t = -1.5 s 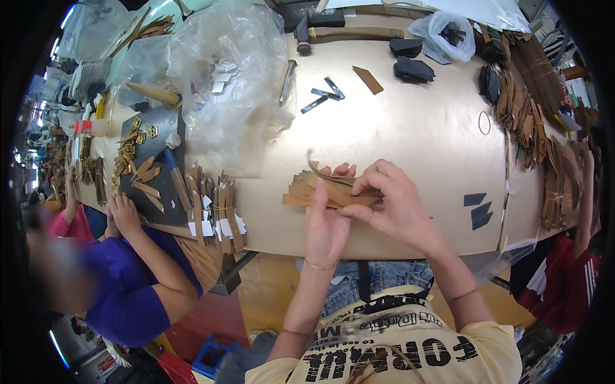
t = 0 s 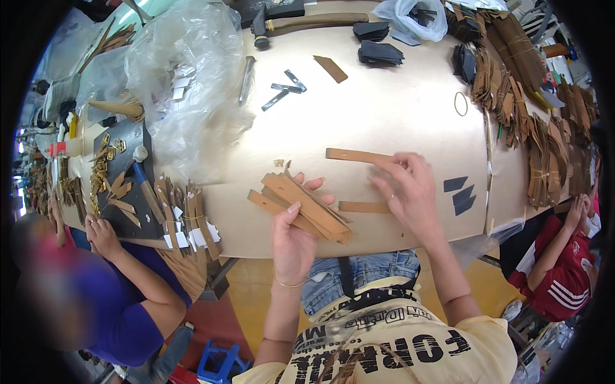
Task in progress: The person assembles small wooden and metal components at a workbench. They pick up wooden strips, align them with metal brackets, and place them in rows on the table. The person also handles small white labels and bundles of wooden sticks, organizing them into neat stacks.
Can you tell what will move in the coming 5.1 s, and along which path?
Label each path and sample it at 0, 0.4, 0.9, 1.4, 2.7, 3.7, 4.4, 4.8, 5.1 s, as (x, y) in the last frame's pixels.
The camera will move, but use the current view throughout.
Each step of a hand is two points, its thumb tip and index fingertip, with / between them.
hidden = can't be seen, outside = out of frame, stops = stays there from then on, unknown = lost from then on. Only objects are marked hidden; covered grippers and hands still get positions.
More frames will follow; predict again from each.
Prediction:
bundle of brown strips: (301, 207) (308, 203) (317, 189) (312, 173) (279, 208) (280, 218) (301, 217) (312, 212) (310, 212)
brown strip with angled tip: hidden hidden hidden hidden (372, 193) (359, 171) (357, 193) (363, 194) (368, 196)
left hand: (292, 204)/(300, 175) (307, 201)/(306, 175) (329, 183)/(333, 160) (330, 172)/(331, 153) (259, 204)/(266, 180) (259, 212)/(262, 187) (291, 217)/(296, 188) (321, 215)/(313, 181) (322, 210)/(312, 184)
right hand: (375, 182)/(378, 170) (369, 160)/(370, 145) (347, 200)/(351, 180) (356, 184)/(361, 172) (397, 193)/(393, 188) (361, 220)/(361, 208) (375, 198)/(374, 186) (351, 227)/(359, 208) (354, 223)/(362, 211)

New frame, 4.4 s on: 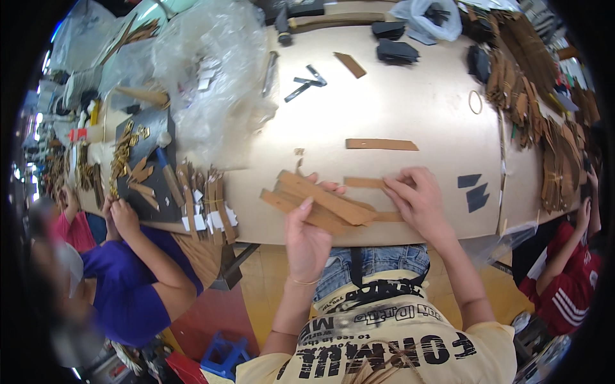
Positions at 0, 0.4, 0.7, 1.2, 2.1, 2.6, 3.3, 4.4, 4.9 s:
bundle of brown strips: (317, 204) (328, 199) (326, 199) (286, 204) (331, 197) (332, 187) (328, 162) (309, 185) (339, 181)
brown strip with angled tip: (373, 183) (378, 183) (382, 183) (394, 182) stops
brown strip with angled tip: hidden hidden hidden hidden hidden hidden (364, 143) (367, 136) (375, 135)
left hand: (308, 202)/(314, 175) (337, 201)/(330, 169) (338, 198)/(330, 173) (282, 196)/(272, 178) (346, 195)/(336, 170) (340, 182)/(331, 166) (338, 151)/(326, 137) (312, 173)/(304, 157) (351, 178)/(340, 150)
right hand: (391, 191)/(389, 179) (365, 214)/(374, 196) (369, 211)/(377, 201) (408, 183)/(410, 178) (378, 204)/(383, 194) (380, 176)/(385, 177) (368, 162)/(370, 154) (387, 134)/(391, 134) (392, 171)/(384, 168)

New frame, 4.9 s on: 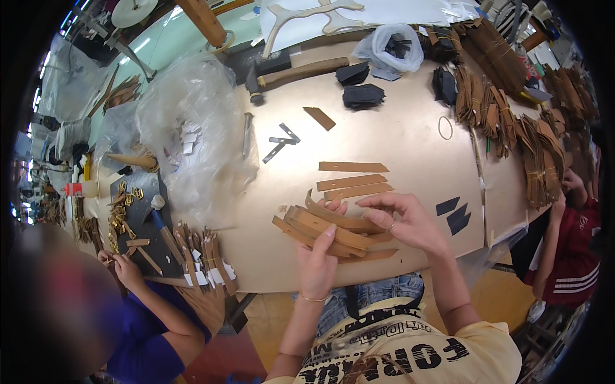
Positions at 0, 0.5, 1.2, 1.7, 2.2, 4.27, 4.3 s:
bundle of brown strips: (322, 231) (320, 235) (275, 247) (281, 243) (281, 247) (296, 263) (296, 263)
brown strip with angled tip: (338, 220) (326, 218) (346, 160) (350, 151) stops
short wide brown piece: (320, 118) (320, 118) (320, 118) (320, 118) (314, 110) (305, 97) (305, 97)
left hand: (332, 228)/(320, 201) (329, 226)/(318, 206) (273, 237)/(259, 225) (282, 234)/(269, 220) (285, 239)/(271, 223) (293, 252)/(287, 235) (293, 252)/(288, 235)
right hand: (369, 215)/(362, 212) (355, 214)/(356, 208) (376, 146)/(375, 145) (382, 150)/(381, 147) (325, 125)/(325, 120) (369, 221)/(365, 204) (363, 220)/(358, 203)

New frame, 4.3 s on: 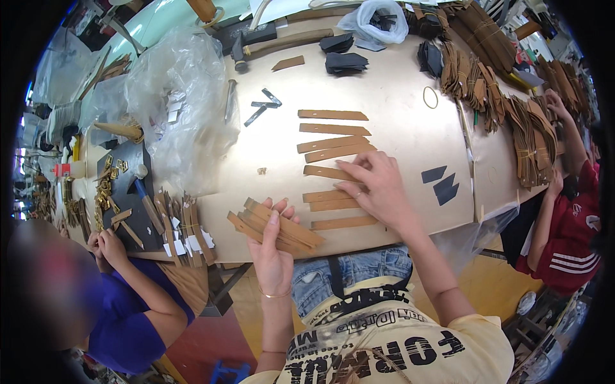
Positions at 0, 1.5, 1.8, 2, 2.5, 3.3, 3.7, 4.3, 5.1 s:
bundle of brown strips: (275, 229) (265, 231) (246, 236) (251, 233) (264, 230) (305, 236) (300, 234) (274, 237) (250, 228)
brown strip with angled tip: hidden (326, 178) (333, 201) (336, 211) (343, 236) hidden hidden (349, 234) (349, 234)
brown strip with angled tip: hidden hidden hidden hidden hidden (317, 225) (314, 224) (315, 195) (328, 97)
left hand: (272, 216)/(267, 200) (252, 222)/(250, 205) (230, 227)/(228, 210) (234, 224)/(233, 208) (254, 220)/(254, 204) (314, 230)/(309, 205) (304, 226)/(298, 205) (276, 224)/(267, 202) (238, 218)/(237, 199)
right hand: (346, 186)/(341, 168) (349, 196)/(346, 184) (344, 252)/(343, 245) (343, 250)/(345, 245) (361, 236)/(362, 233) (346, 249)/(348, 233) (343, 234)/(340, 234) (345, 191)/(342, 184) (355, 98)/(356, 88)

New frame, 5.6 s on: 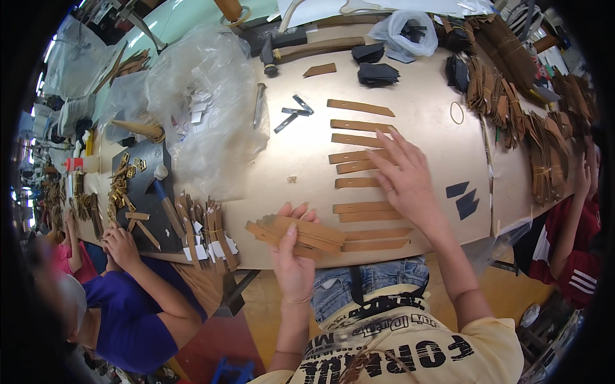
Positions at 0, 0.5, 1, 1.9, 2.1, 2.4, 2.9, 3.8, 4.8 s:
bundle of brown strips: (295, 236) (288, 240) (289, 239) (313, 241) (311, 239) (275, 240) (303, 240) (326, 227) (302, 239)
brown strip with angled tip: (363, 141) (362, 139) (358, 121) stops
brown strip with angled tip: (358, 156) (355, 155) (353, 138) (358, 133) stops
brown strip with angled tip: (362, 166) (359, 165) (358, 146) (367, 141) stops
brown strip with angled tip: (363, 126) (362, 127) (357, 112) stops
brown strip with angled tip: (363, 182) (355, 181) (354, 160) (367, 159) stops
brown strip with angled tip: hidden hidden hidden (332, 230) (345, 211) (353, 195) (353, 199) (357, 205) (357, 205)
left hand: (290, 226)/(288, 204) (281, 230)/(277, 209) (284, 230)/(279, 207) (315, 229)/(312, 206) (308, 229)/(306, 206) (262, 230)/(257, 208) (298, 229)/(295, 206) (319, 215)/(320, 189) (291, 228)/(289, 200)
right hand: (375, 174)/(372, 151) (342, 169)/(341, 135) (341, 147)/(334, 116) (358, 238)/(354, 228) (372, 204)/(370, 199) (380, 190)/(381, 183) (374, 203)/(369, 192) (391, 196)/(371, 197) (401, 160)/(399, 153)

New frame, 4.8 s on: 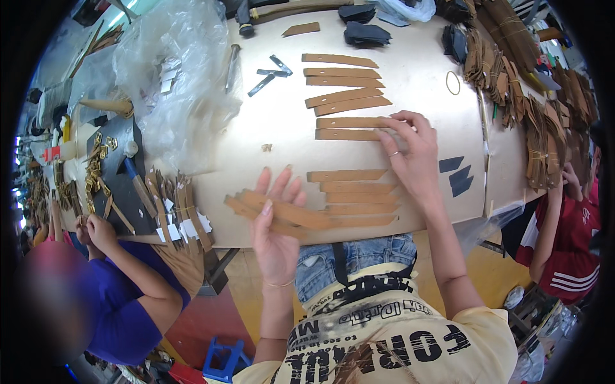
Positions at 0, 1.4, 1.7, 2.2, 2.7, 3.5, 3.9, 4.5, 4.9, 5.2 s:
bundle of brown strips: (279, 214) (290, 206) (289, 206) (258, 216) (316, 217) (255, 228) (284, 226) (322, 221) (301, 143) (261, 159)
brown strip with angled tip: hidden hidden (302, 192) (347, 159) (325, 187) (341, 159) (345, 160) (351, 161) stops
brown strip with angled tip: hidden hidden hidden hidden hidden (275, 205) (307, 205) (349, 215) (345, 149) (349, 149)
left hand: (266, 203)/(264, 171) (280, 197)/(280, 176) (285, 198)/(283, 178) (248, 197)/(252, 179) (332, 206)/(341, 190) (255, 214)/(266, 206) (286, 210)/(298, 215) (346, 221)/(343, 213) (321, 149)/(316, 146) (282, 145)/(279, 144)
right hand: (391, 128)/(388, 120) (342, 190)/(340, 180) (335, 199)/(340, 192) (356, 163)/(357, 162) (340, 200)/(340, 191) (367, 160)/(366, 157) (375, 156)/(378, 152) (362, 212)/(361, 196) (371, 147)/(375, 142) (391, 136)/(395, 129)

